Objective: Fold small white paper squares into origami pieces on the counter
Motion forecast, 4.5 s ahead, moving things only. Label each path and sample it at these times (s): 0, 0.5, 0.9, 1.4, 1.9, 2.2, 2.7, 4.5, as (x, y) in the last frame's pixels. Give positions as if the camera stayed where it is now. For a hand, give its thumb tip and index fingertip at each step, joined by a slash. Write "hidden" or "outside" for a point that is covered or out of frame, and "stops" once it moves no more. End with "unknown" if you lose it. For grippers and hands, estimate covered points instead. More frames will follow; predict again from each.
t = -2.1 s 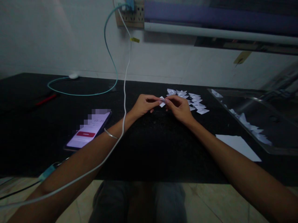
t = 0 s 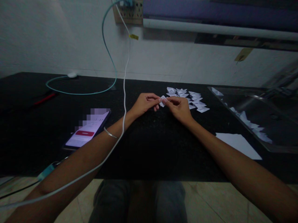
left hand: (163, 100)/(162, 102) (161, 99)/(161, 96) (162, 101)/(161, 100) (162, 98)/(161, 96) (160, 98)/(161, 96) (159, 91)/(163, 101) (166, 100)/(160, 111) (168, 111)/(167, 108)
right hand: (163, 99)/(162, 103) (164, 99)/(161, 98) (163, 100)/(164, 98) (165, 99)/(164, 96) (166, 100)/(165, 97) (165, 100)/(162, 99) (164, 102)/(164, 97) (163, 102)/(165, 101)

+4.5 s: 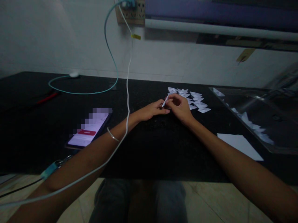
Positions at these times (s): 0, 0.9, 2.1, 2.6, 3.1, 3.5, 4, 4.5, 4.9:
small white origami boat: (165, 102) (164, 106) (159, 106) (159, 108) (159, 107) (161, 107) (161, 104) stops
left hand: (169, 112)/(168, 109) (166, 101)/(164, 110) (166, 94)/(163, 112) (164, 94)/(162, 112) (164, 94)/(162, 111) (164, 95)/(162, 111) (168, 99)/(166, 109) (171, 100)/(165, 114) (168, 106)/(165, 116)
right hand: (165, 102)/(166, 101) (166, 107)/(164, 107) (159, 108)/(158, 106) (160, 108)/(159, 105) (161, 108)/(157, 106) (162, 108)/(160, 106) (164, 105)/(164, 106) (164, 103)/(165, 105) (164, 102)/(164, 105)

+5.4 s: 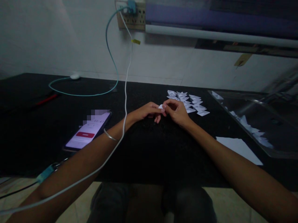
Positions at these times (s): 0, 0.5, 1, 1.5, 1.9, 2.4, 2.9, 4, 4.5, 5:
small white origami boat: (161, 107) (161, 107) (159, 101) (160, 100) (161, 104) (162, 104) (163, 106) (160, 108) (164, 106) (163, 104)
left hand: (167, 111)/(164, 119) (162, 104)/(160, 107) (156, 95)/(156, 99) (161, 96)/(160, 106) (163, 100)/(162, 109) (164, 104)/(165, 109) (165, 104)/(165, 111) (162, 98)/(161, 112) (165, 102)/(162, 109) (163, 102)/(161, 108)

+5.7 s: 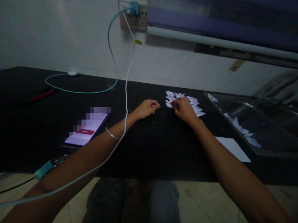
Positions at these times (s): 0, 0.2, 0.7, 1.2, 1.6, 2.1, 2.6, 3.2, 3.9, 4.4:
white paper square: hidden hidden hidden hidden hidden hidden hidden hidden (231, 152) (225, 149)
stack of white paper squares: (232, 149) (232, 149) (232, 149) (232, 149) (232, 149) (232, 149) (232, 149) (234, 156) (234, 159) (230, 147)
right hand: (174, 105)/(170, 105) (174, 105)/(170, 103) (173, 105)/(171, 107) (173, 106)/(171, 105) (179, 101)/(176, 99) (194, 97)/(191, 95) (221, 152)/(217, 142) (235, 177)/(222, 146) (243, 171)/(230, 160) (234, 154)/(235, 156)

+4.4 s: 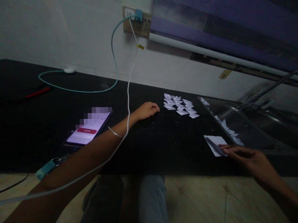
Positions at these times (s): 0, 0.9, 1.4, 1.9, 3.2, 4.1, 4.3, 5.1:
white paper square: (216, 147) (228, 130) (158, 111) (154, 113) (161, 107) (158, 105) stops
left hand: (158, 110)/(160, 112) (162, 108)/(161, 114) (162, 97)/(162, 109) (162, 102)/(163, 116) (162, 112)/(164, 112) (162, 114)/(160, 114) (162, 113)/(159, 116) (162, 111)/(159, 116)
right hand: (224, 151)/(224, 153) (243, 132)/(244, 136) (166, 101)/(168, 106) (163, 106)/(163, 107) (164, 107)/(165, 102) (163, 106)/(165, 101) (164, 106)/(163, 104) (161, 104)/(162, 109)

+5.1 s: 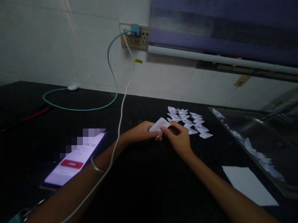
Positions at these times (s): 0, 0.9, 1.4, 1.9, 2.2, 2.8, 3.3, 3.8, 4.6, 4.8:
white paper square: (160, 126) (159, 125) (160, 125) (161, 124) (163, 124) (162, 121) (164, 121) (163, 121) (158, 126) (157, 127)
left hand: (163, 133)/(160, 138) (163, 133)/(160, 139) (163, 133)/(160, 139) (163, 132)/(159, 140) (162, 131)/(160, 135) (161, 127)/(157, 132) (160, 125)/(157, 133) (161, 124)/(158, 132) (162, 123)/(154, 136) (160, 120)/(153, 136)
right hand: (161, 126)/(164, 131) (163, 125)/(165, 133) (164, 123)/(168, 134) (163, 125)/(165, 133) (164, 124)/(166, 132) (161, 127)/(164, 134) (162, 126)/(166, 133) (161, 127)/(164, 133) (157, 132)/(160, 138) (157, 133)/(160, 139)

